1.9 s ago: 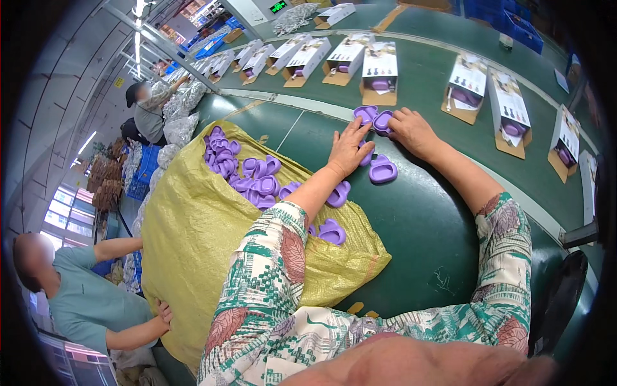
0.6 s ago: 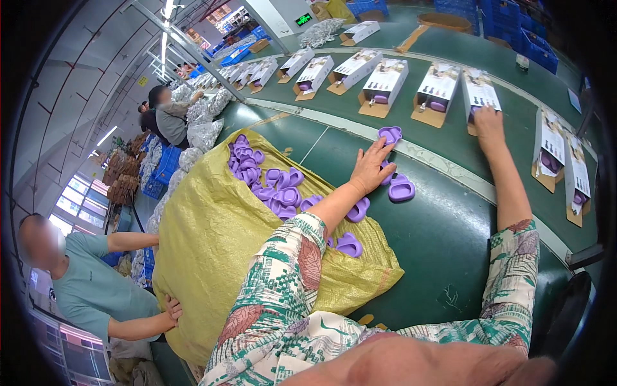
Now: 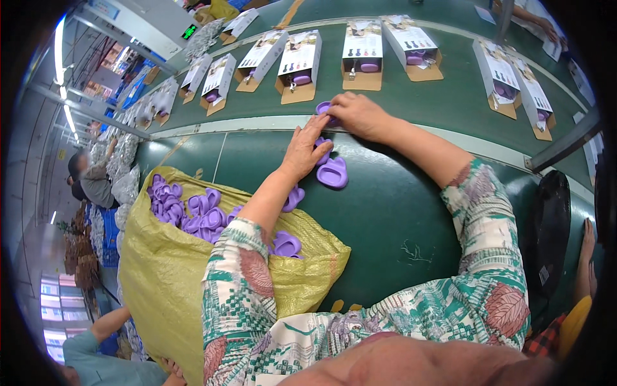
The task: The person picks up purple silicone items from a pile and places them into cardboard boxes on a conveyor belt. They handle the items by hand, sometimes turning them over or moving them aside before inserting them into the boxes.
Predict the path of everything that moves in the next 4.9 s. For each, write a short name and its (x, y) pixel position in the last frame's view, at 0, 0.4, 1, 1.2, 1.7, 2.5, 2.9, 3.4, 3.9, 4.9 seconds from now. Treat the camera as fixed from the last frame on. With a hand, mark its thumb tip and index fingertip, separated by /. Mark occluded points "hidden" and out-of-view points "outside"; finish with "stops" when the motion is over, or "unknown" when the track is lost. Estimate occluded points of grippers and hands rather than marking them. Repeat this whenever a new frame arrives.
purple silicone item: (328, 112) (386, 75) (454, 78) (487, 83) (487, 83) (487, 83) (487, 83) (487, 83) hidden hidden
purple silicone item: (323, 151) (323, 151) (323, 151) (323, 151) (385, 119) (418, 88) (418, 88) (418, 88) (418, 88) hidden
purple silicone item: (332, 174) (332, 174) (332, 174) (332, 174) (332, 174) (348, 142) (377, 54) (416, 64) stops
purple silicone item: (292, 198) (292, 198) (292, 198) (292, 198) (321, 141) (311, 117) (311, 117) (343, 101) (393, 82) (393, 82)
purple silicone item: hidden hidden hidden hidden (263, 162) (212, 130) stops
purple silicone item: hidden hidden hidden hidden (243, 183) (200, 186) stops
purple silicone item: hidden hidden hidden hidden (318, 164) (302, 135) (285, 136) (285, 136) (277, 137) (272, 144)
purple silicone item: hidden hidden hidden hidden (318, 184) (292, 158) (279, 157) (272, 157) (272, 157) (266, 162)
purple silicone item: hidden hidden hidden hidden (300, 150) (272, 129) (261, 129) (254, 130) (254, 129) (249, 130)
left hand: (330, 145)/(327, 118) (209, 217)/(201, 203) (194, 274)/(179, 253) (227, 265)/(210, 238) (315, 186)/(311, 154) (303, 163)/(289, 133) (291, 162)/(277, 135) (287, 163)/(270, 136) (283, 161)/(269, 133) (275, 168)/(277, 153)
right hand: (341, 118)/(333, 113) (387, 87)/(384, 83) (435, 63)/(434, 59) (348, 152)/(339, 134) (390, 133)/(388, 127) (369, 148)/(365, 144) (387, 60)/(384, 54) (368, 113)/(365, 108) (296, 146)/(285, 136) (291, 145)/(277, 136)

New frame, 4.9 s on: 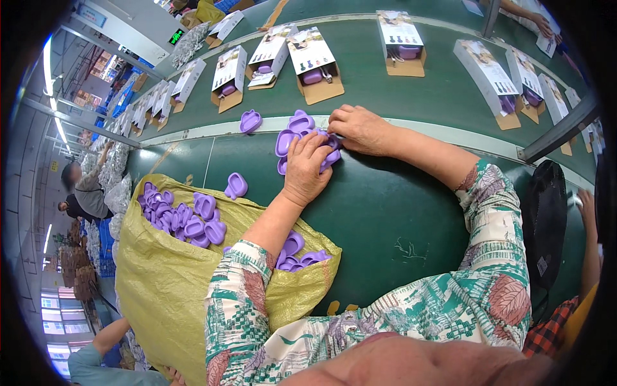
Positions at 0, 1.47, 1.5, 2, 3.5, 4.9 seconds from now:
purple silicone item: (251, 122) (251, 122) (251, 122) (251, 122) (246, 116) (354, 67)
purple silicone item: (328, 138) (424, 77) (429, 78) (476, 83) hidden hidden
purple silicone item: (329, 156) (317, 136) (327, 133) (365, 145) (452, 79) hidden
purple silicone item: (301, 123) (291, 113) (301, 110) (356, 103) (389, 125) (416, 53)
purple silicone item: (286, 143) (301, 128) (311, 126) (356, 125) (367, 130) (351, 118)
purple silicone item: (284, 166) (298, 158) (298, 158) (298, 158) (298, 158) (294, 143)
left hand: (327, 164)/(332, 148) (305, 137)/(291, 119) (309, 136)/(295, 118) (345, 137)/(339, 127) (249, 125)/(245, 120) (294, 160)/(291, 155)
right hand: (343, 140)/(329, 131) (437, 88)/(437, 85) (438, 85)/(438, 83) (378, 157)/(376, 150) (398, 143)/(400, 132) (357, 133)/(355, 122)

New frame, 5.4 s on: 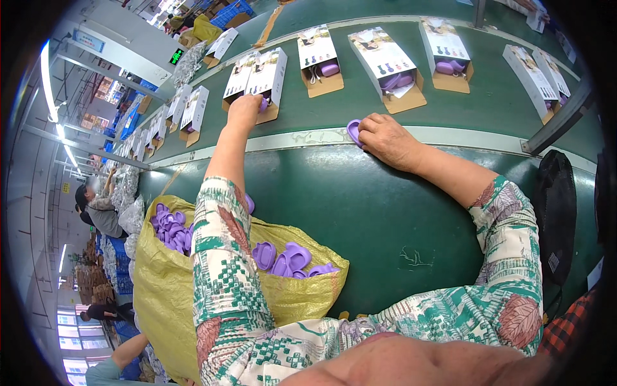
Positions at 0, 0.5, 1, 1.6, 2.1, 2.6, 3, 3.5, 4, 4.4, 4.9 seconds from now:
purple silicone item: (249, 204) (249, 204) (249, 204) (290, 174) (316, 144) (376, 81) (376, 81) (376, 81) (376, 81) hidden hidden
purple silicone item: (357, 132) (355, 73) (399, 63) (399, 63) (399, 63) hidden hidden hidden hidden hidden hidden
purple silicone item: (262, 103) (287, 92) (317, 88) (317, 88) (317, 88) (317, 88) (317, 88) hidden hidden hidden hidden
purple silicone item: hidden hidden hidden (241, 181) (253, 146) (250, 143) (297, 154) (352, 89) (397, 80) stops
purple silicone item: hidden hidden hidden (233, 205) (249, 172) (257, 170) (242, 171) (265, 140) (301, 65) (311, 68) (311, 68)
left hand: (259, 108)/(257, 105) (285, 92)/(277, 88) (213, 186)/(203, 182) (259, 220)/(259, 198) (240, 214)/(237, 200) (261, 181)/(259, 175) (250, 177)/(247, 172) (273, 145)/(269, 141) (297, 67)/(300, 65) (278, 102)/(274, 95) (229, 241)/(217, 232)
right hand: (366, 145)/(362, 137) (355, 81)/(355, 76) (286, 168)/(272, 164) (309, 178)/(303, 171) (363, 63)/(361, 59) (259, 152)/(252, 146) (312, 155)/(302, 152) (362, 93)/(360, 89) (328, 149)/(324, 146) (269, 273)/(255, 266) (284, 271)/(273, 264)

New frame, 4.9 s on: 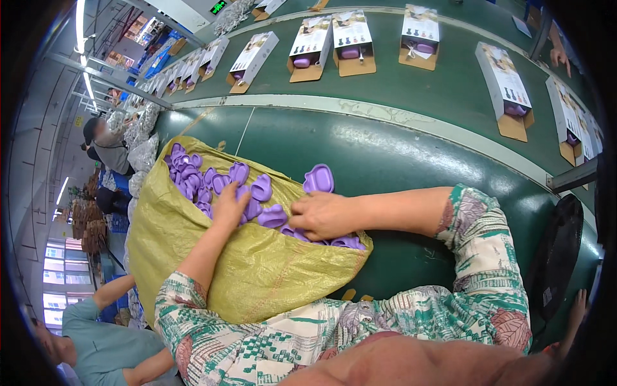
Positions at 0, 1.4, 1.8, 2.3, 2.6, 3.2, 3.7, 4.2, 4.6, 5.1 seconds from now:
purple silicone item: hidden (331, 94) (401, 80) (463, 77) (471, 71) (479, 78) (479, 78) hidden hidden hidden
purple silicone item: hidden (332, 112) (332, 112) (332, 112) (332, 112) (332, 112) (299, 116) (290, 80) (317, 46) (336, 50)
purple silicone item: (318, 179) (318, 179) hidden hidden hidden (371, 74) (403, 82) (403, 82) (403, 82) hidden
purple silicone item: hidden (322, 154) (322, 154) (322, 154) (322, 154) (322, 154) (291, 158) (256, 141) (228, 127) (228, 126)
purple silicone item: hidden (279, 185) (279, 185) (279, 185) (279, 185) (279, 185) (279, 185) (269, 155) (263, 137) (251, 141)
purple silicone item: hidden (335, 198) (335, 198) (335, 198) (335, 198) (335, 198) (335, 198) (294, 146) (273, 119) (264, 121)
purple silicone item: hidden (355, 215) (355, 215) (355, 215) (355, 215) (355, 215) (355, 215) (300, 162) (301, 116) (285, 85)
left hand: (248, 194)/(236, 182) (325, 115)/(324, 110) (423, 87)/(421, 83) (445, 80)/(445, 76) (455, 70)/(451, 68) (281, 132)/(280, 123) (288, 164)/(288, 147) (292, 180)/(304, 157) (264, 122)/(259, 105) (229, 139)/(228, 129)
right hand: (306, 236)/(297, 226) (400, 110)/(394, 97) (353, 167)/(338, 154) (345, 165)/(332, 144) (329, 169)/(318, 158) (393, 80)/(390, 74) (314, 123)/(314, 120) (304, 85)/(302, 82) (306, 67)/(305, 61) (290, 90)/(289, 88)

